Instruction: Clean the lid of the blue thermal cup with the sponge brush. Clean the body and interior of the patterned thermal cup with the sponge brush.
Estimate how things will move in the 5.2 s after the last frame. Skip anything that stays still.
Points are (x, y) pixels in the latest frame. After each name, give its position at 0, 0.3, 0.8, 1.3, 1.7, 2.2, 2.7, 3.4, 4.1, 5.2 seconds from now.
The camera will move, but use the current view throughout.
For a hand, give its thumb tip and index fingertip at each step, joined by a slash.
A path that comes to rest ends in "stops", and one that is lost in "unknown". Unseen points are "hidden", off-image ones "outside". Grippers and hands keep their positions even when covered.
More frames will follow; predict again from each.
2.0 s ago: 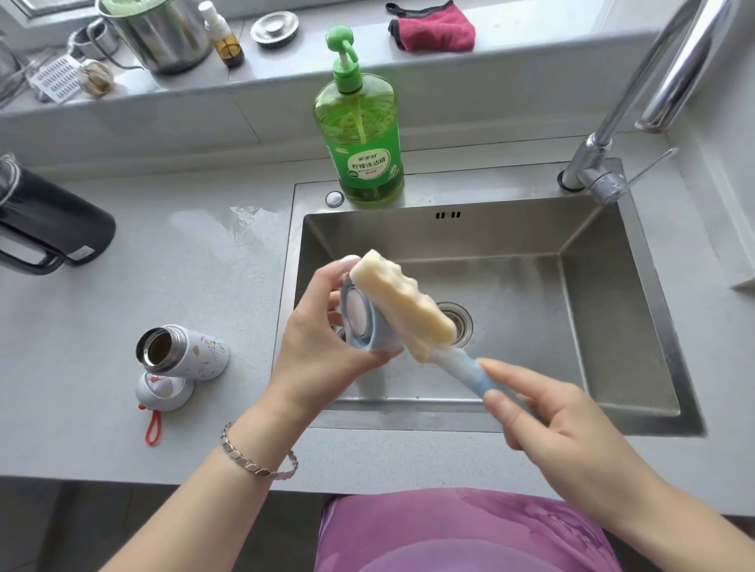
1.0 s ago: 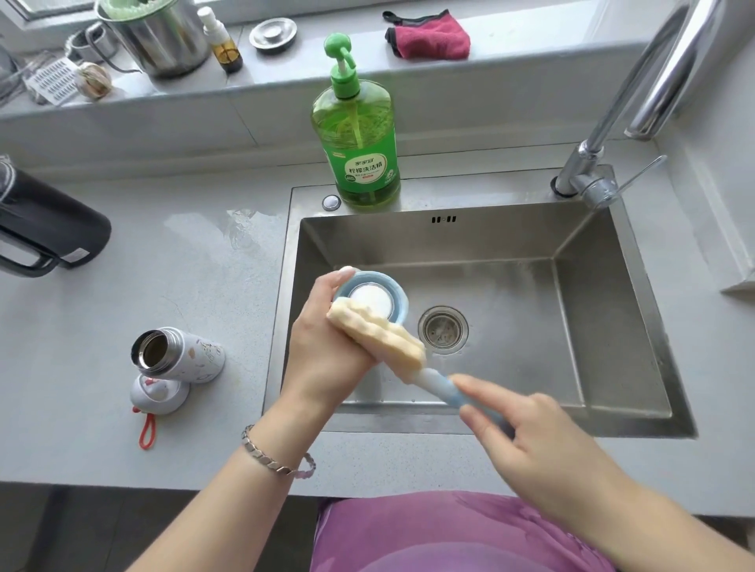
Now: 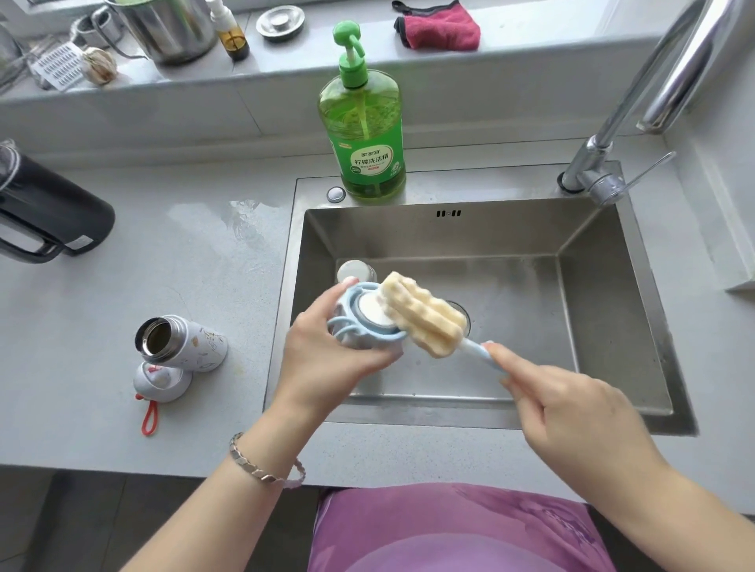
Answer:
yellow sponge brush with blue handle: (441, 331) (434, 335) (430, 331) (446, 330) (425, 350) (417, 339) (467, 314) (441, 298) (394, 314) (479, 303)
blue thermal cup lid: (368, 315) (361, 311) (374, 331) (363, 322) (366, 312) (353, 313) (299, 328) (354, 335) (342, 328) (342, 328)
white patterned thermal cup: (185, 344) (185, 344) (185, 344) (185, 344) (185, 344) (185, 344) (185, 344) (185, 344) (186, 340) (409, 307)
left hand: (406, 350)/(375, 283) (404, 346)/(375, 288) (419, 356)/(396, 308) (382, 356)/(352, 281) (381, 354)/(359, 280) (383, 345)/(360, 284) (328, 343)/(301, 314) (355, 347)/(348, 310) (197, 369)/(167, 338) (398, 325)/(400, 311)
right hand: (508, 395)/(483, 352) (493, 392)/(472, 352) (490, 394)/(468, 349) (511, 370)/(484, 336) (501, 408)/(470, 378) (476, 360)/(447, 333) (504, 347)/(493, 327) (474, 324)/(465, 309) (430, 342)/(421, 323) (513, 358)/(495, 323)

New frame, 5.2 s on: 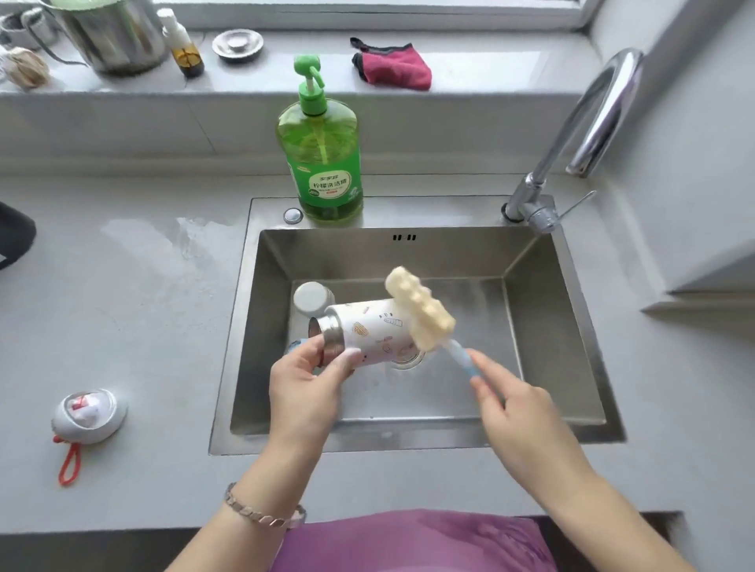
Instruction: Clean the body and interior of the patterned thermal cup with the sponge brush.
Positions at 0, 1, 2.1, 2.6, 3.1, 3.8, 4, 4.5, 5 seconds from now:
yellow sponge brush with blue handle: (435, 327) (394, 355) (429, 335) (445, 320) (464, 308) (408, 361) (411, 356) (452, 322) (401, 356)
white patterned thermal cup: (368, 331) (401, 325) (389, 352) (413, 371) (415, 385) (381, 343) (374, 340) (374, 348) (376, 351)
left hand: (358, 350)/(360, 336) (363, 340)/(371, 328) (372, 377)/(375, 367) (379, 399)/(380, 382) (377, 380)/(387, 385) (359, 358)/(366, 350) (364, 359)/(369, 343) (358, 369)/(365, 351) (377, 374)/(379, 371)
right hand: (468, 379)/(451, 346) (447, 401)/(427, 365) (470, 387)/(450, 356) (463, 364)/(439, 361) (448, 409)/(452, 356) (463, 412)/(436, 372) (471, 411)/(441, 367) (493, 371)/(483, 336) (453, 396)/(433, 391)

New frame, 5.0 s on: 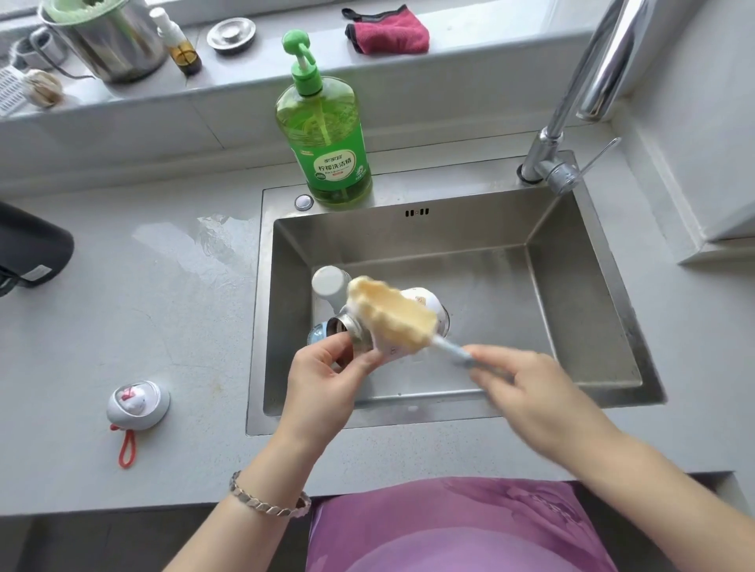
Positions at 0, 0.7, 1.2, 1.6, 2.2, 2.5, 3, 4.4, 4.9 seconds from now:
yellow sponge brush with blue handle: (414, 328) (412, 323) (468, 292) (468, 278) (417, 337) (437, 319) (425, 314) (446, 303) (446, 296)
white patterned thermal cup: (389, 326) (399, 351) (406, 330) (436, 345) (400, 317) (386, 327) (385, 328) (376, 313) (379, 315)
left hand: (391, 347)/(391, 344) (388, 374)/(374, 380) (385, 368)/(373, 367) (406, 378)/(402, 359) (377, 341)/(388, 331) (388, 344)/(398, 332) (377, 353)/(365, 368) (342, 295)/(320, 302) (345, 302)/(356, 308)
right hand: (470, 364)/(449, 360) (467, 365)/(443, 367) (482, 336)/(473, 338) (461, 333)/(455, 326) (474, 371)/(447, 339) (498, 364)/(468, 333) (484, 349)/(458, 325) stops

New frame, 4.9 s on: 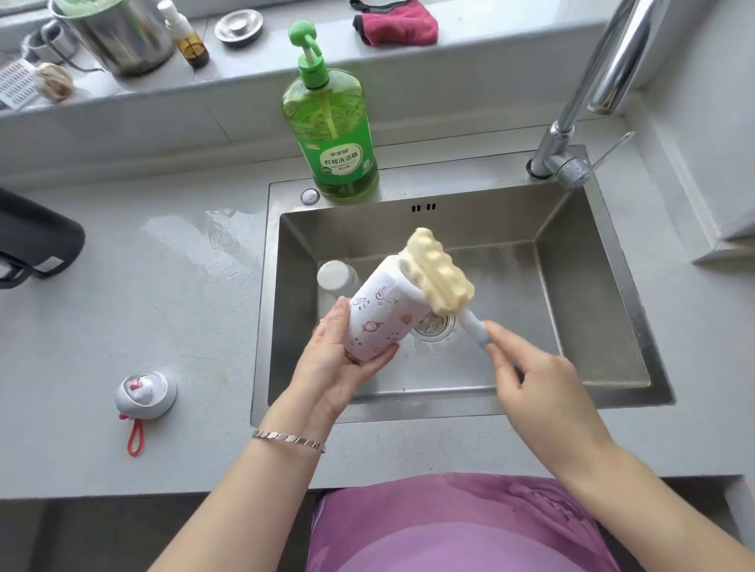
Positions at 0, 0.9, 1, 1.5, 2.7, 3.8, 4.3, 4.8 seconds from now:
yellow sponge brush with blue handle: (451, 292) (456, 298) (427, 315) (463, 323) (464, 305) (455, 329) (450, 342) (468, 354)
white patterned thermal cup: (383, 310) (381, 314) (366, 322) (385, 320) (369, 352) (378, 335) (367, 335) (376, 346)
left hand: (349, 297)/(360, 303) (344, 301)/(358, 298) (341, 304)/(356, 301) (348, 307)/(356, 304) (406, 330)/(377, 320) (409, 369)/(371, 301) (414, 349)/(383, 312) (385, 377)/(374, 311)
right hand: (489, 348)/(466, 325) (497, 353)/(476, 328) (480, 365)/(455, 339) (497, 356)/(478, 338) (506, 344)/(485, 337) (502, 365)/(520, 391) (492, 374)/(463, 380) (521, 364)/(503, 377)

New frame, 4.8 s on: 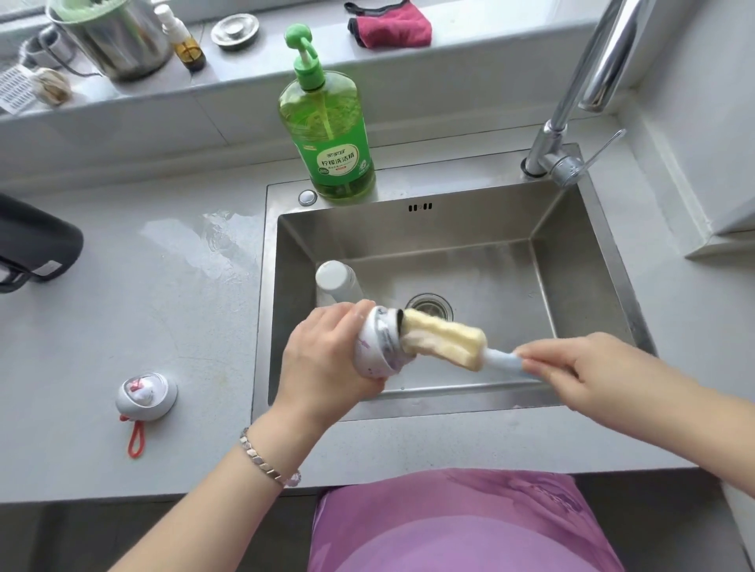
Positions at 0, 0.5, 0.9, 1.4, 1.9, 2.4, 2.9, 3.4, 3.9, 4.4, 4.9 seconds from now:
yellow sponge brush with blue handle: (465, 348) (428, 362) (418, 365) (425, 349) (430, 345) (425, 352) (432, 351) (436, 356) (450, 340) (443, 331) (437, 341)
white patterned thermal cup: (375, 342) (369, 353) (370, 363) (378, 370) (393, 380) (393, 368) (398, 363) (393, 363) (393, 353) (387, 361) (402, 372)
left hand: (384, 373)/(372, 308) (380, 391)/(368, 319) (370, 403)/(368, 329) (383, 396)/(376, 332) (416, 405)/(390, 341) (421, 384)/(392, 325) (422, 380)/(397, 318) (410, 389)/(389, 317) (422, 384)/(392, 308) (430, 382)/(395, 317) (435, 405)/(412, 332)
right hand: (518, 357)/(500, 370) (461, 361)/(475, 365) (443, 356)/(444, 349) (444, 346)/(464, 366) (438, 327)/(437, 333) (438, 316)/(433, 339) (451, 313)/(444, 335) (452, 319)/(450, 345) (480, 304)/(474, 321) (512, 290)/(506, 300) (450, 316)/(452, 324)

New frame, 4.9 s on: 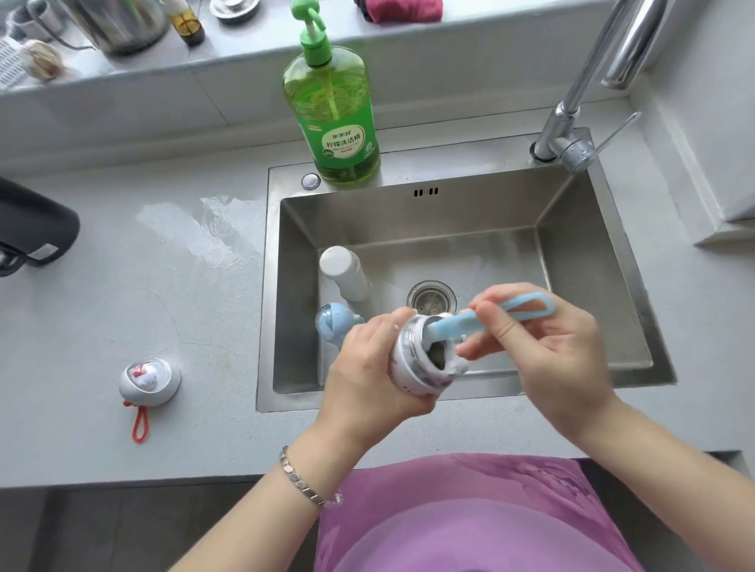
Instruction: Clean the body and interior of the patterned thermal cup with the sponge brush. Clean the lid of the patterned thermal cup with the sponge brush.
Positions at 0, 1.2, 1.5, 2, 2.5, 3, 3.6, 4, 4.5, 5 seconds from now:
yellow sponge brush with blue handle: (455, 326) (450, 313) (520, 269) (496, 301) (452, 287) (316, 319) (385, 290) (473, 288) (463, 271) (462, 276)
white patterned thermal cup: (415, 357) (394, 340) (397, 321) (404, 314) (391, 331) (391, 331) (391, 331) hidden hidden hidden
white cup lid with red strap: (150, 382) (150, 382) (150, 382) (150, 382) (150, 382) (160, 377) (276, 328) (378, 314) (416, 299) (409, 293)
left hand: (447, 391)/(424, 317) (414, 372)/(391, 297) (411, 348)/(397, 300) (414, 327)/(402, 300) (388, 327)/(384, 299) (176, 388)/(141, 355) (300, 350)/(266, 297) (406, 344)/(371, 290) (449, 327)/(413, 270) (438, 321)/(399, 254)
right hand: (469, 300)/(471, 308) (525, 266)/(525, 272) (609, 242)/(604, 247) (545, 282)/(542, 285) (504, 264)/(502, 266) (362, 288)/(358, 291) (454, 289)/(451, 286) (561, 397)/(515, 348) (505, 324)/(477, 296) (507, 332)/(478, 299)

